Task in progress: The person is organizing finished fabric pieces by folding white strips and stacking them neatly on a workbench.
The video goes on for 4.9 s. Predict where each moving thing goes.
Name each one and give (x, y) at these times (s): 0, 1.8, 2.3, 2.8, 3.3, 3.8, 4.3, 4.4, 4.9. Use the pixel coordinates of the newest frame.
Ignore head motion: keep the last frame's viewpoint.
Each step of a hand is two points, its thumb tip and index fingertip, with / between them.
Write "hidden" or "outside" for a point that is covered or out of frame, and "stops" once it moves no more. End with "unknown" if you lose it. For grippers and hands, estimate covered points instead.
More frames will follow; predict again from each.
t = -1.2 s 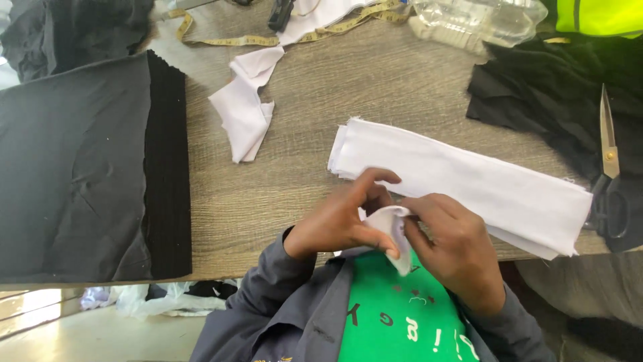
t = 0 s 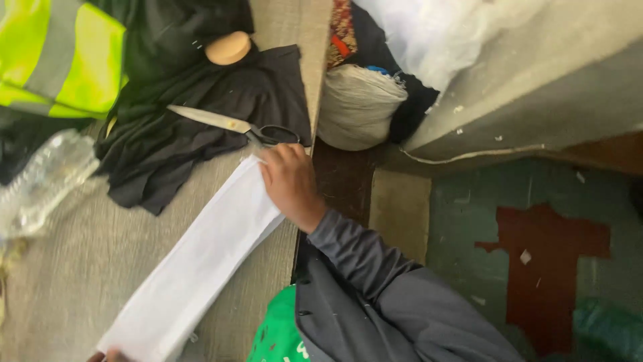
white fabric strip: hidden outside outside outside (188, 255) (195, 253) stops

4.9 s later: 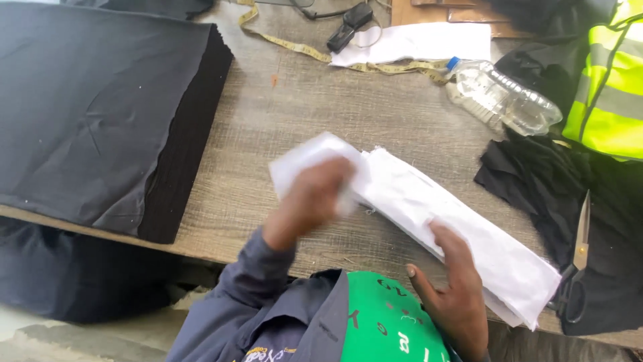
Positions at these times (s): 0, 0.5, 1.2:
white fabric strip: (313, 166) (401, 268) (449, 229)
left hand: (351, 195)/(354, 174) (414, 248)/(429, 245) (394, 159)/(392, 155)
right hand: (411, 267)/(431, 232) (446, 305)/(431, 276) (559, 285)/(557, 282)

